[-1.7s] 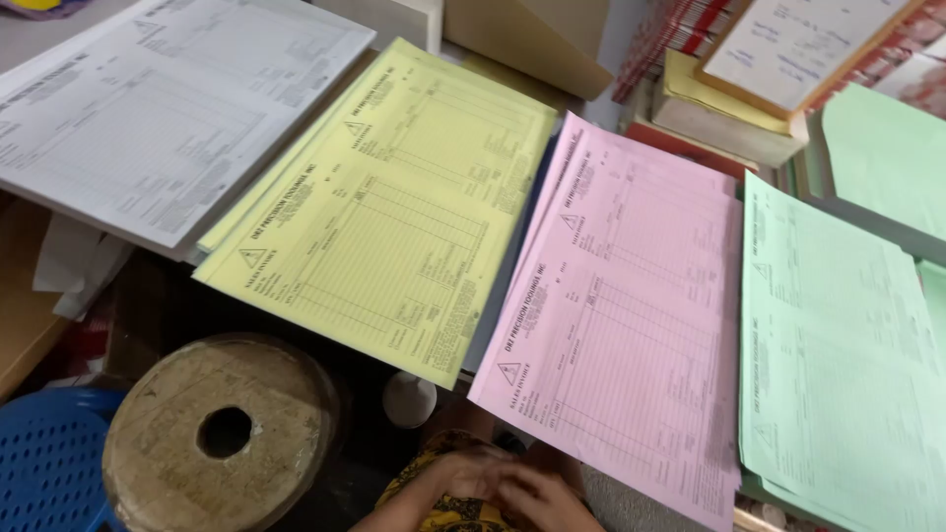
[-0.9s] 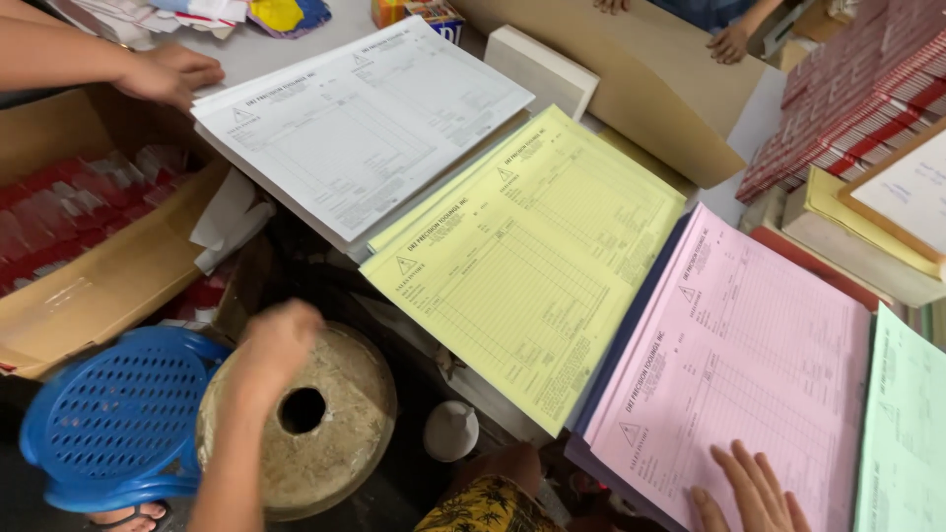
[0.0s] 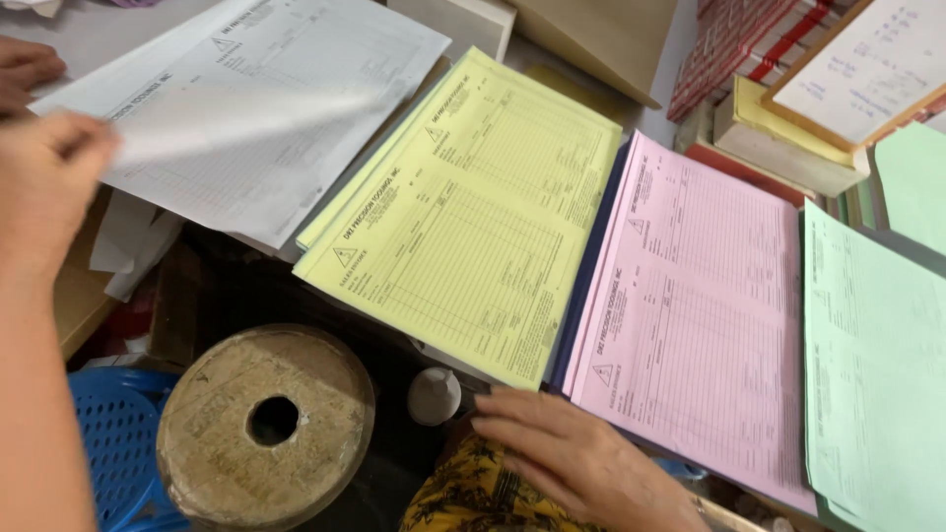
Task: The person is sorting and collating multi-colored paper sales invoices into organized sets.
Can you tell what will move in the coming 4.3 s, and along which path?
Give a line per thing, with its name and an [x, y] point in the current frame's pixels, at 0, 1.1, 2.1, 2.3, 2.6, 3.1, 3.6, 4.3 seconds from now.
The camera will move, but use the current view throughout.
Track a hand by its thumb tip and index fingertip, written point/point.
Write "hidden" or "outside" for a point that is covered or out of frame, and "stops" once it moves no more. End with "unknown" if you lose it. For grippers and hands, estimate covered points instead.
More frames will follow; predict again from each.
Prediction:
white invoice sheet: [244, 96] [495, 205] [731, 317] [753, 321] [733, 192] outside outside hidden
yellow invoice sheet: [466, 214] [466, 214] [906, 392] [928, 447] [906, 342] outside outside outside
pink invoice sheet: [702, 310] [702, 310] [702, 310] [702, 310] [807, 317] outside [934, 321] outside
white invoice sheet: hidden [240, 125] [455, 190] [485, 187] [585, 111] [658, 295] [658, 292] [771, 227]
yellow invoice sheet: hidden hidden [490, 343] [483, 319] [553, 157] [545, 294] [539, 328] [755, 261]
left hand: [114, 133]/[115, 133] [173, 193]/[158, 181] [411, 371]/[412, 334] [418, 339]/[428, 319] [482, 307]/[481, 293] [675, 480]/[694, 441] [654, 451]/[679, 436] [726, 366]/[735, 323]
right hand: [508, 468]/[484, 428] [448, 330]/[453, 323] [677, 480]/[690, 452] [709, 487]/[701, 463] [800, 407]/[798, 377] outside outside outside

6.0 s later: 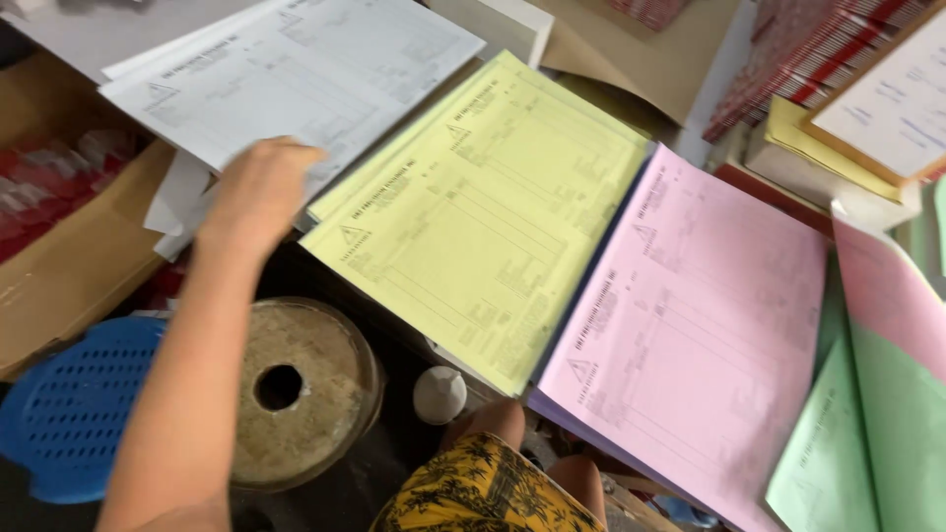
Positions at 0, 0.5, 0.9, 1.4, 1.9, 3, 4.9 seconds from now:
bundle of collated multicolored invoices: hidden hidden hidden [901, 449] [913, 440] outside hidden
white invoice sheet: [296, 89] [295, 97] [304, 119] [410, 190] [482, 98] [666, 286] hidden
yellow invoice sheet: [480, 222] [480, 222] [480, 222] [521, 237] [423, 169] [608, 331] hidden
pink invoice sheet: [695, 325] [695, 325] [695, 325] [695, 325] [695, 325] [676, 393] hidden
left hand: [297, 176]/[325, 161] [240, 200]/[240, 183] [342, 227]/[376, 215] [392, 342]/[391, 331] [349, 251]/[341, 246] [606, 391]/[595, 381] [245, 206]/[260, 191]

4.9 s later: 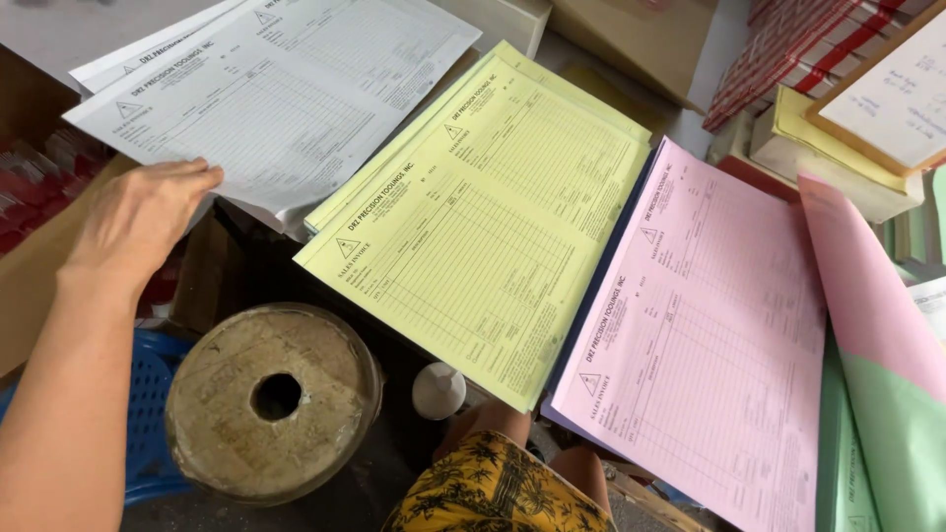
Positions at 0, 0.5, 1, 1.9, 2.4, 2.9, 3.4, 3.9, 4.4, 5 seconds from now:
bundle of collated multicolored invoices: hidden [890, 391] [879, 421] outside outside outside [827, 385] [906, 291] [907, 353] [692, 393]
white invoice sheet: [281, 103] [242, 89] [387, 187] [615, 306] [623, 274] [776, 346] hidden hidden hidden hidden
yellow invoice sheet: [480, 222] [480, 222] [480, 222] [604, 147] [621, 367] [621, 230] hidden hidden hidden hidden
pink invoice sheet: [702, 332] [702, 332] [702, 332] [702, 332] [713, 417] hidden hidden hidden hidden hidden
left hand: [199, 202]/[214, 184] [154, 141]/[159, 133] [372, 340]/[398, 329] [630, 426]/[677, 429] [611, 425]/[607, 404] outside/[833, 515] outside outside [689, 129]/[606, 69] [635, 257]/[649, 182]

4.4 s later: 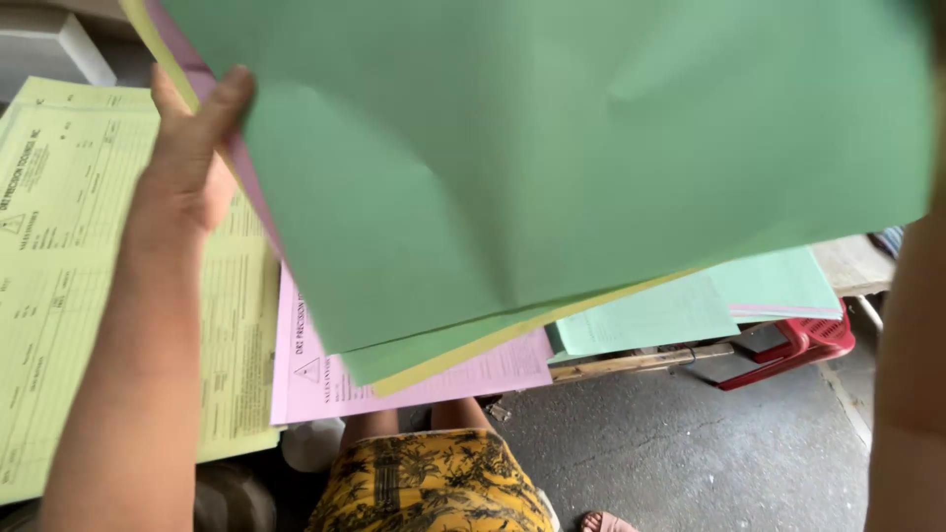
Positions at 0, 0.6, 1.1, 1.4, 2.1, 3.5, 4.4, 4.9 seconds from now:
bundle of collated multicolored invoices: [547, 163] [463, 287] [437, 77] [422, 96] [337, 110] [494, 140] [731, 197] [674, 178]
left hand: [249, 80]/[162, 56] [338, 212]/[305, 139] [134, 30]/[159, 10] [165, 48]/[121, 11] [114, 173]/[17, 111] [394, 225]/[386, 195] [398, 308]/[398, 286] [307, 278]/[293, 246]
right hand: [801, 7]/outside [593, 240]/[603, 191] [727, 88]/outside [681, 123]/[732, 87] [654, 97]/[703, 53] [659, 202]/[672, 152] [776, 268]/[783, 267] [509, 160]/[500, 143]

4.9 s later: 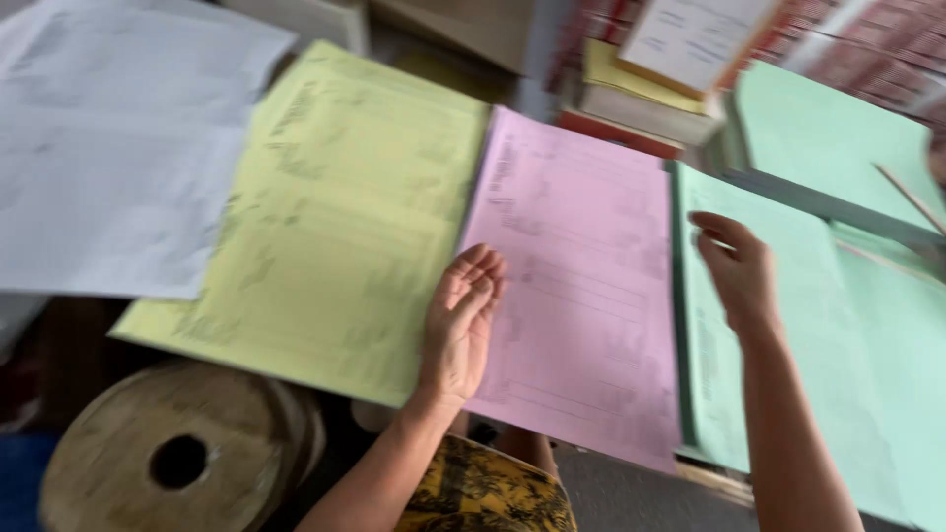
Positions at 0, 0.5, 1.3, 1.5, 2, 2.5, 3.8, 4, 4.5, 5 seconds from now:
white invoice sheet: [126, 155] [126, 155] [130, 172] [183, 121] [377, 223] [372, 98] [580, 172] [638, 213] [776, 310] [769, 209]
yellow invoice sheet: [340, 229] [340, 229] [340, 229] [340, 229] [340, 229] [408, 210] [499, 143] outside [666, 271] [811, 255]
pink invoice sheet: [576, 281] [576, 281] [576, 281] [576, 281] [576, 281] [576, 281] [577, 293] [758, 261] [933, 377] [859, 288]
white invoice sheet: hidden hidden outside outside outside [136, 195] [360, 233] [393, 238] [536, 291] [535, 200]
yellow invoice sheet: hidden hidden hidden hidden hidden [300, 314] [442, 156] [468, 127] [602, 380] [620, 178]
pink invoice sheet: hidden hidden hidden hidden hidden hidden [486, 351] [486, 351] [648, 393] [587, 240]
left hand: [487, 287]/[481, 252] [233, 428]/[255, 400] [65, 331]/[60, 274] [49, 296]/[52, 298] outside/[9, 208] [193, 288]/[215, 284] unknown
right hand: [697, 238]/[693, 218] [87, 307]/[74, 256] [92, 203]/[111, 206] [198, 91]/[158, 31] [334, 393]/[338, 375] [437, 211]/[458, 176] [647, 364]/[651, 337] [874, 335]/outside [800, 481]/[802, 483] [886, 439]/[891, 416]

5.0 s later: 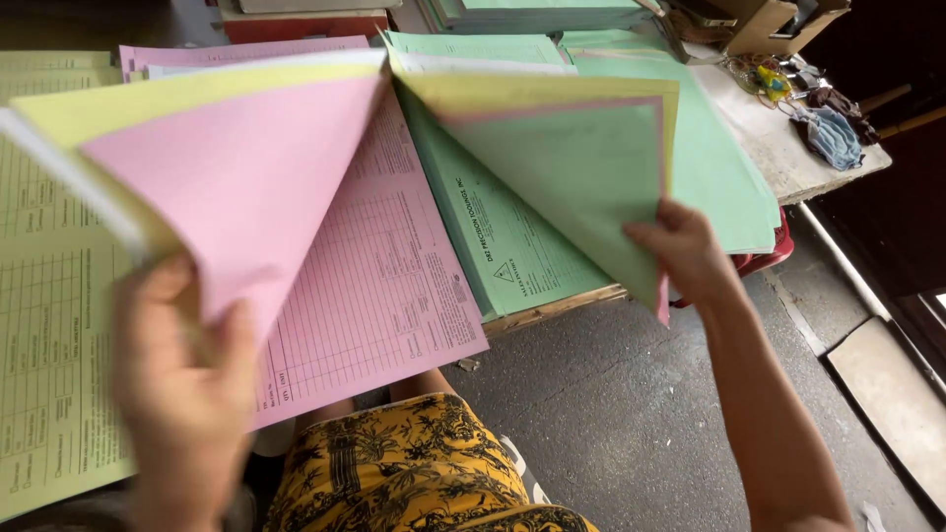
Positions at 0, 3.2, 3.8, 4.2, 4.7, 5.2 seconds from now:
bundle of collated multicolored invoices: [569, 170] [550, 150] [537, 145] [537, 143] [527, 144] [582, 109]
white invoice sheet: hidden outside outside [240, 286] [268, 292] [316, 207]
yellow invoice sheet: [52, 340] outside outside [109, 117] [306, 149] [475, 199]
pink invoice sheet: [377, 296] [377, 296] [377, 296] [377, 296] [416, 308] [461, 235]
left hand: [268, 289]/[245, 263] outside outside [328, 375]/[336, 347] [343, 393]/[325, 388] [439, 324]/[450, 290]
right hand: [631, 227]/[632, 205] [620, 240]/[655, 195] [593, 234]/[656, 186] [592, 226]/[595, 208] [585, 228]/[584, 210] [672, 94]/[648, 80]

